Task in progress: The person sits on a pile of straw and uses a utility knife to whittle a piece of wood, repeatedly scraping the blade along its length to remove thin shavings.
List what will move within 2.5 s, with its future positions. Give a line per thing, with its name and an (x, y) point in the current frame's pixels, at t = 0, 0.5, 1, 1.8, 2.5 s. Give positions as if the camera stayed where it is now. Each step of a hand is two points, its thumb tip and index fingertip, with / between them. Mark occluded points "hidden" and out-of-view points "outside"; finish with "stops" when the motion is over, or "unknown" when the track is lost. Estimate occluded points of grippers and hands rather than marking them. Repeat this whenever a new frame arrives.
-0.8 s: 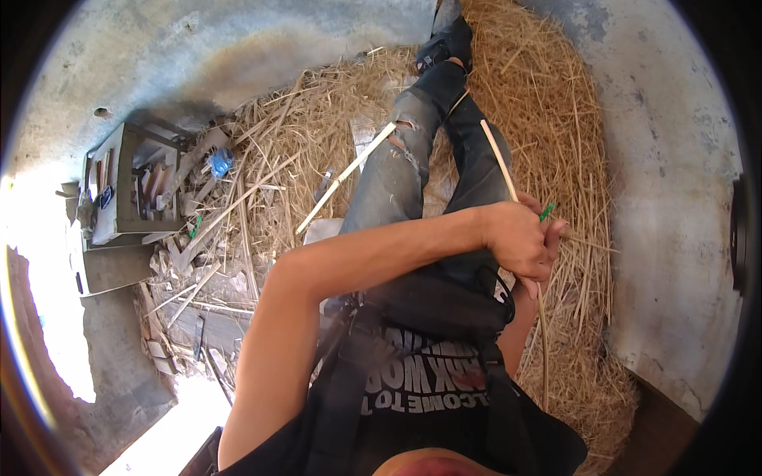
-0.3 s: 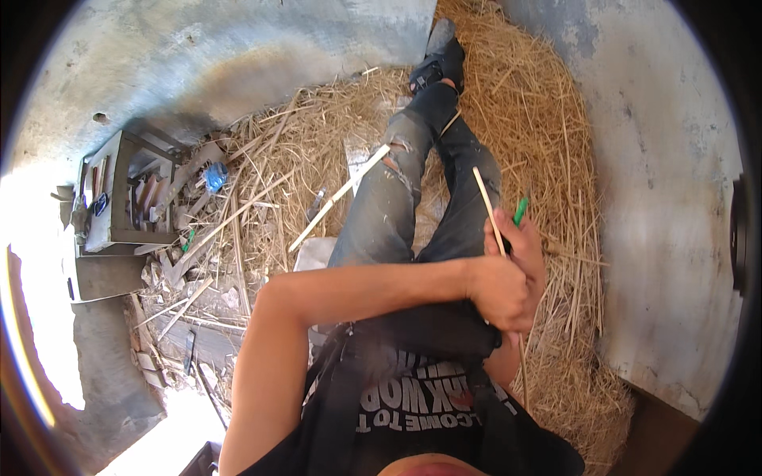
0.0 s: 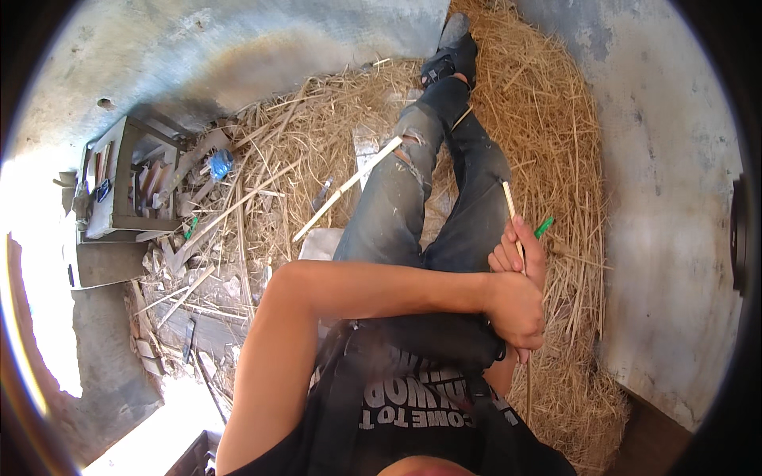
thin wooden stick: (527, 301) (535, 315) (506, 273) (483, 257) (486, 252)
green utility knife: (524, 248) (532, 265) (488, 214) (460, 197) (462, 191)
left hand: (522, 358)/(518, 330) (525, 375)/(525, 350) (508, 326)/(503, 298) (489, 307)/(482, 281) (492, 300)/(484, 275)
right hand: (520, 214)/(513, 237) (537, 227)/(530, 254) (485, 175)/(480, 201) (452, 165)/(450, 192) (460, 161)/(452, 188)

